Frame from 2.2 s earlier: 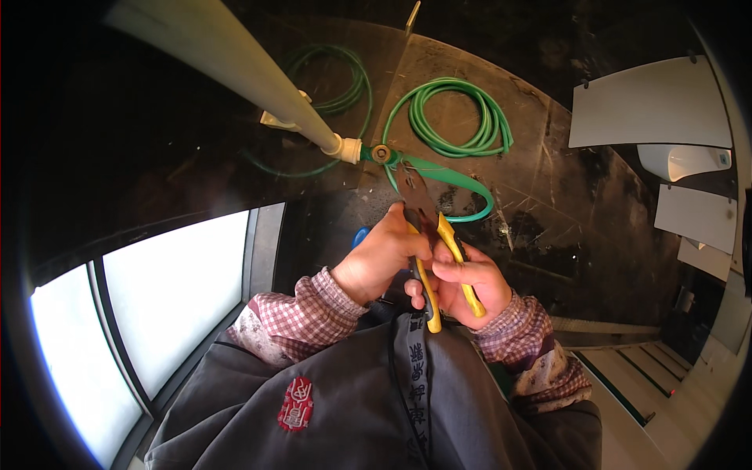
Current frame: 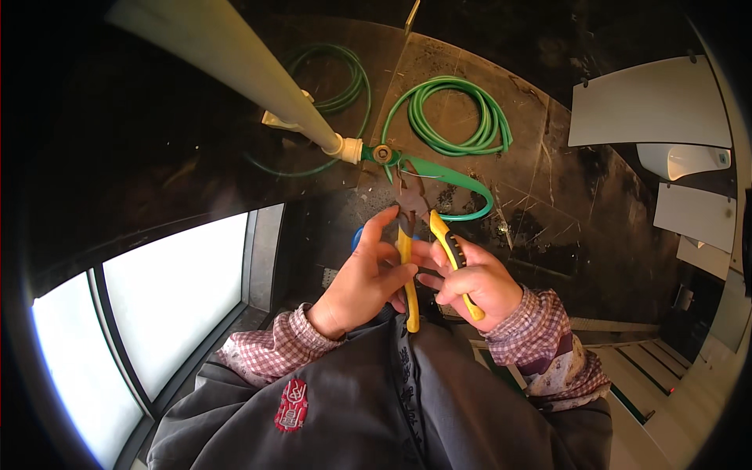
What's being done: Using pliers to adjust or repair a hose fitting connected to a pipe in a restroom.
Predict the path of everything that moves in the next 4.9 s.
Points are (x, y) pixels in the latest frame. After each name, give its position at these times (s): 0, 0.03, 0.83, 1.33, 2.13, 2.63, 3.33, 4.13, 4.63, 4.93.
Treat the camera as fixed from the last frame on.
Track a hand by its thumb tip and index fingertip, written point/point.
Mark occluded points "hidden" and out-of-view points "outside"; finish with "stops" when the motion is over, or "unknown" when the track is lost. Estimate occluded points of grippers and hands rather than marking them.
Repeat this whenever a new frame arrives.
left hand: (412, 266)/(398, 222) (411, 266)/(396, 220) (415, 270)/(395, 214) (407, 275)/(389, 215) (412, 276)/(398, 234) (407, 274)/(393, 226) (402, 280)/(397, 231) (390, 183)/(390, 173) (417, 205)/(409, 185) (417, 208)/(410, 189)
right hand: (448, 296)/(448, 263) (447, 294)/(446, 262) (446, 293)/(443, 258) (426, 261)/(429, 260) (438, 284)/(433, 250) (428, 271)/(427, 247) (418, 255)/(400, 224) (408, 265)/(408, 233) (408, 261)/(412, 231) (410, 259)/(419, 227)

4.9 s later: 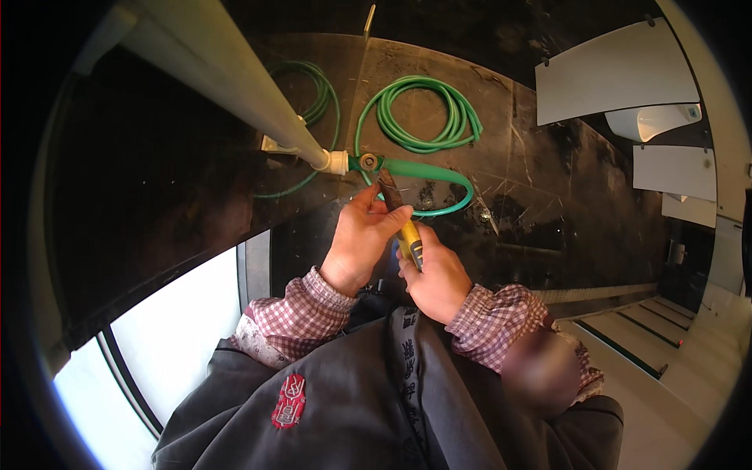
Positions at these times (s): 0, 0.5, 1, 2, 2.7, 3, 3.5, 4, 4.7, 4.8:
yellow-handled pliers: (407, 229) (402, 229) (400, 229) (413, 222) (415, 216) (420, 213) (421, 211) (424, 206) (428, 233) (443, 242)
left hand: (406, 209)/(395, 192) (404, 213)/(391, 188) (400, 214)/(401, 193) (423, 195)/(428, 199) (426, 191)/(431, 187) (430, 190)/(437, 181) (430, 185)/(440, 174) (417, 182)/(442, 178) (365, 194)/(365, 176) (367, 186)/(367, 165)
right hand: (406, 258)/(408, 226) (403, 259)/(410, 220) (411, 262)/(417, 221) (425, 267)/(439, 229) (435, 265)/(452, 238) (440, 260)/(457, 232) (449, 246)/(466, 224) (454, 248)/(468, 211) (473, 263)/(464, 242) (483, 274)/(474, 254)

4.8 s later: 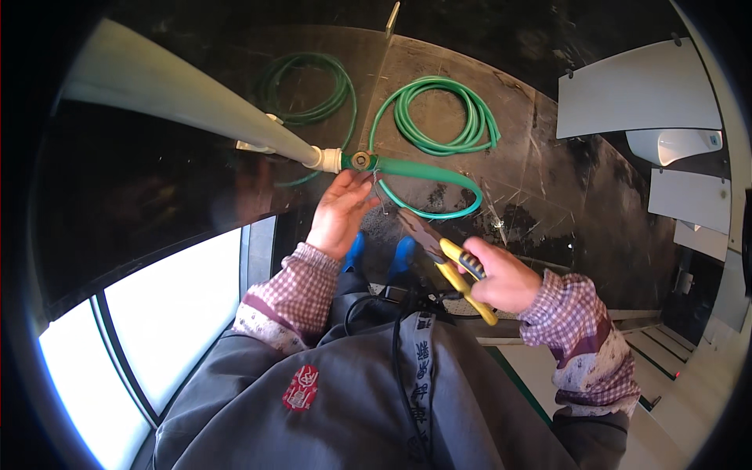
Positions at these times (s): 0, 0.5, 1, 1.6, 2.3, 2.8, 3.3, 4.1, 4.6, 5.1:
yellow-handled pliers: (438, 247) (518, 244) (520, 239) (555, 288) (581, 333) (650, 225) (662, 70) hidden hidden hidden
left hand: (365, 182)/(369, 161) (370, 176)/(373, 152) (341, 195)/(334, 178) (313, 182)/(317, 154) (373, 170)/(376, 169) (622, 245)/(613, 248) (666, 104)/(661, 112) unknown
right hand: (476, 285)/(469, 263) (526, 297)/(516, 259) (525, 282)/(517, 250) (541, 306)/(545, 296) (561, 340)/(559, 329) (641, 239)/(636, 233) (673, 145)/(665, 135) (562, 245)/(557, 250) (517, 244)/(514, 244) (572, 250)/(569, 249)

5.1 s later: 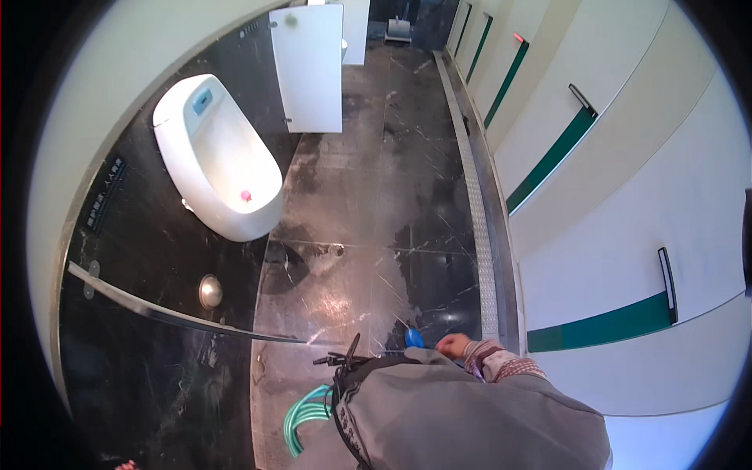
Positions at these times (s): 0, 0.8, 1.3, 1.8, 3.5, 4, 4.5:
right hand: (433, 349)/(431, 349) (438, 243)/(433, 244) (462, 309)/(462, 311) (456, 294)/(452, 292) (465, 104)/(464, 106) (456, 97)/(458, 99) (428, 46)/(428, 47)

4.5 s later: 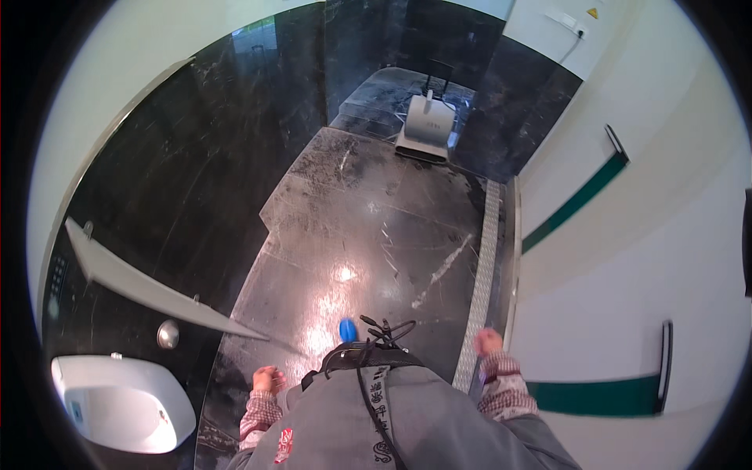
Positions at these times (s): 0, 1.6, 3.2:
left hand: (273, 366)/(275, 365) (377, 33)/(377, 33) unknown
right hand: (479, 337)/(477, 336) (437, 90)/(438, 91) (507, 81)/(507, 83)

